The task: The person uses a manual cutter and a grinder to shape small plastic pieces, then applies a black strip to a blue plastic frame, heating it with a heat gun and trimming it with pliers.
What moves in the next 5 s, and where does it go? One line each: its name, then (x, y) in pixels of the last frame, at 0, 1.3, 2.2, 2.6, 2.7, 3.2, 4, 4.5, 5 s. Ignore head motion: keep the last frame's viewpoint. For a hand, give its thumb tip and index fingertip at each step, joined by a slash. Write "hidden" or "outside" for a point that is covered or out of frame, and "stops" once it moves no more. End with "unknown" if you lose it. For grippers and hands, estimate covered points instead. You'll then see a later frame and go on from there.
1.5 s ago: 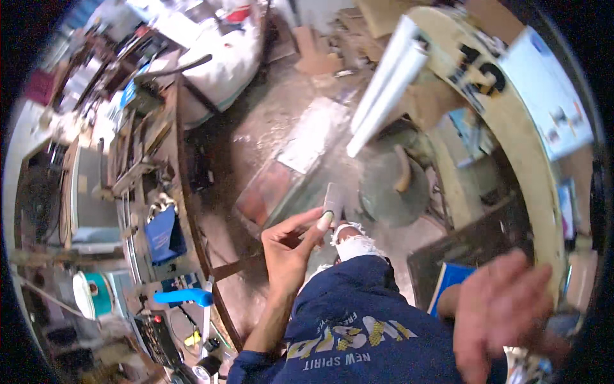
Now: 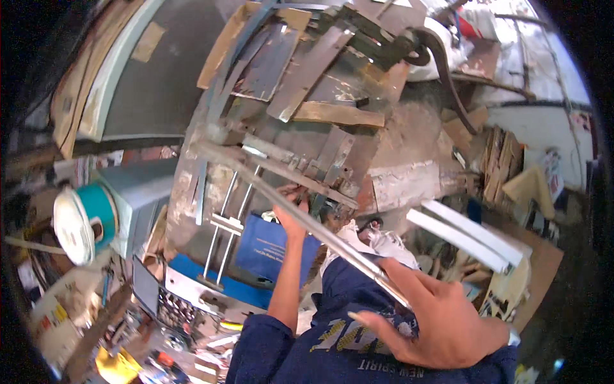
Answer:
small dark metal strip: hidden hidden (306, 199) hidden hidden hidden (303, 271) (368, 360) outside
long steel cutter lever: (312, 226) (323, 219) (313, 193) stops
left hand: (303, 194)/(297, 187) (309, 198)/(290, 187) (311, 195)/(304, 191) (304, 192)/(299, 183) (304, 193)/(298, 183) (300, 194)/(290, 185) (308, 288)/(299, 285) (371, 363)/(364, 365) outside
right hand: (367, 315)/(387, 265) (391, 265)/(394, 257) (350, 190)/(350, 188) (321, 162)/(308, 160) (319, 163)/(304, 161) (317, 163)/(310, 157) (366, 231)/(354, 224) (366, 356)/(364, 355) outside

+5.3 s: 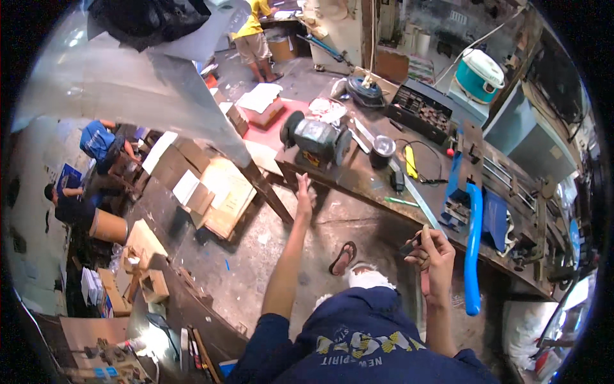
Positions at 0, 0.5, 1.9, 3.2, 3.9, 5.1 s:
small dark metal strip: (407, 249) (358, 151) (332, 148) (350, 168) (341, 167) (284, 300)
left hand: (297, 175)/(303, 170) (323, 177)/(318, 171) (315, 147)/(318, 139) (308, 144)/(316, 171) (311, 145)/(316, 165) (288, 288)/(293, 287)
right hand: (425, 226)/(417, 231) (362, 148)/(366, 142) (335, 151)/(348, 144) (349, 169)/(353, 169) (344, 172)/(347, 168) (276, 302)/(289, 308)

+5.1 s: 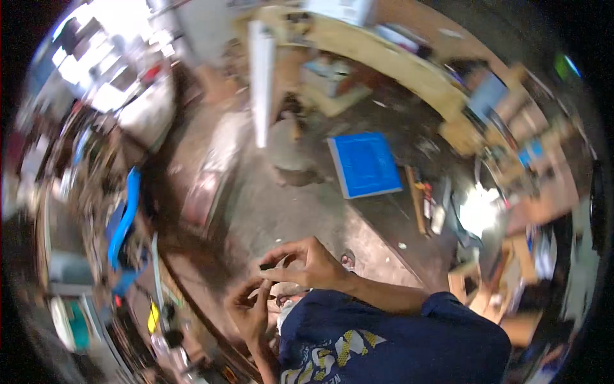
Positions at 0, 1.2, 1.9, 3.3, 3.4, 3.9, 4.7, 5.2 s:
small dark metal strip: (266, 268) (359, 209) (343, 183) (346, 192) (355, 184) (362, 173) stops
white mallet block with black taped grip: (439, 215) (439, 215) (439, 215) (439, 215) (439, 215) (439, 215) (446, 224) (420, 220)
left hand: (267, 277)/(265, 275) (355, 217)/(352, 219) (334, 190)/(330, 194) (340, 200)/(338, 199) (346, 193)/(346, 189) (357, 177)/(359, 173) (358, 180)/(365, 176) (359, 181)/(365, 176)
right hand: (273, 269)/(266, 257) (492, 105)/(501, 108) (467, 103)/(500, 112) (532, 185)/(544, 184) (509, 194)/(517, 191) (454, 213)/(441, 201) (441, 243)/(460, 228) (414, 234)/(423, 223)

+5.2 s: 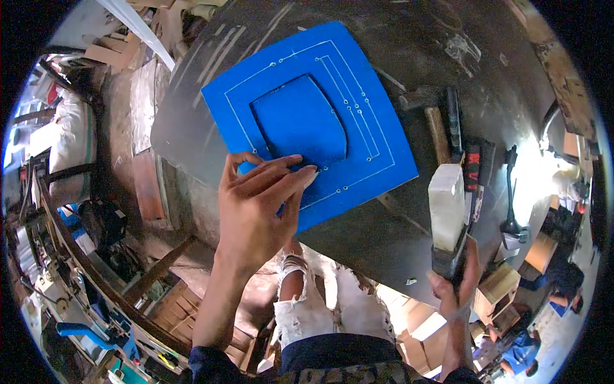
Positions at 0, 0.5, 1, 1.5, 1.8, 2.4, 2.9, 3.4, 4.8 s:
small dark metal strip: (309, 166) hidden hidden hidden (321, 172) (321, 172) (312, 168) (256, 113) (174, 115)
blue square die board: (309, 125) (309, 125) (309, 125) (309, 125) (309, 125) (309, 125) (283, 143) (253, 145) (281, 145)
white mallet block with black taped grip: (448, 223) (387, 196) (365, 192) (334, 191) (391, 213) (391, 187) (495, 225) hidden hidden
left hand: (298, 180)/(311, 168) (297, 182)/(314, 139) (302, 189)/(281, 115) (306, 187)/(205, 164) (296, 190)/(210, 160) (292, 186)/(191, 127) (260, 192)/(166, 158) (274, 220)/(207, 203) (310, 225)/(217, 209)
right hand: (433, 275)/(453, 229) (382, 249)/(428, 195) (370, 241)/(409, 187) (358, 238)/(392, 185) (361, 247)/(404, 189) (394, 244)/(431, 183) (495, 251)/(524, 215) unknown

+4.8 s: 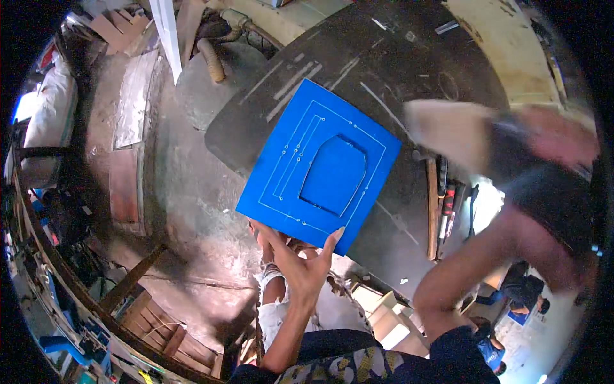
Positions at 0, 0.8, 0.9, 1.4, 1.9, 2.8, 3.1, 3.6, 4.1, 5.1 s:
small dark metal strip: (352, 143) hidden hidden hidden hidden hidden (313, 161) (289, 155) stops
blue square die board: (321, 167) (321, 167) (321, 167) (321, 167) (321, 167) (314, 167) (280, 152) (288, 143) (288, 143) (292, 152)
white mallet block with black taped grip: (499, 158) (431, 138) (434, 118) (410, 106) (420, 96) (494, 121) (476, 195) (461, 188) (461, 188) hidden
left hand: (341, 233)/(254, 215) (339, 229)/(256, 212) (337, 229)/(255, 212) (337, 228)/(255, 214) (335, 230)/(254, 211) (300, 236)/(235, 201) (220, 190)/(193, 155) (301, 212)/(288, 143) (285, 207)/(217, 199) (242, 201)/(237, 127)
right hand: (492, 156)/(491, 102) (439, 121)/(416, 97) (434, 106)/(410, 85) (414, 87)/(382, 77) (414, 75)/(392, 62) (441, 100)/(439, 85) (464, 180)/(480, 181) (373, 134)/(346, 119) (367, 125)/(343, 114) (451, 199)/(459, 190)

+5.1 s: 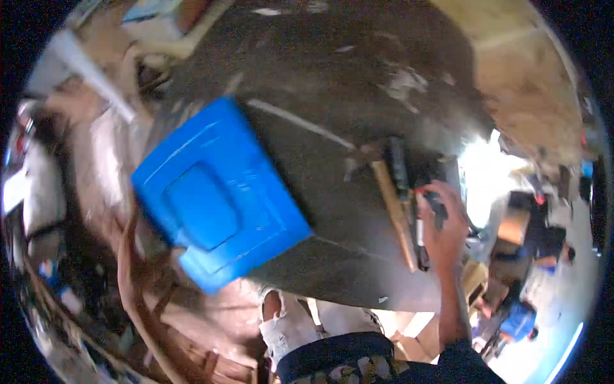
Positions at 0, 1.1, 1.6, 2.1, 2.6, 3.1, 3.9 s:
blue square die board: (219, 195) (235, 197) stops
black and yellow pliers: (399, 171) (423, 168) (315, 208) (268, 186) (160, 181) (148, 205) (143, 210)
left hand: (186, 259)/(154, 196) (234, 278)/(150, 207) (201, 261)/(171, 242) (153, 202)/(137, 180) (157, 200)/(143, 180) (161, 200)/(144, 183) (159, 202)/(146, 185)
right hand: (422, 196)/(431, 182) (442, 138)/(428, 103) (343, 195)/(343, 113) (307, 139)/(286, 78) (148, 161)/(137, 114) (114, 188)/(104, 173) (114, 192)/(106, 188)

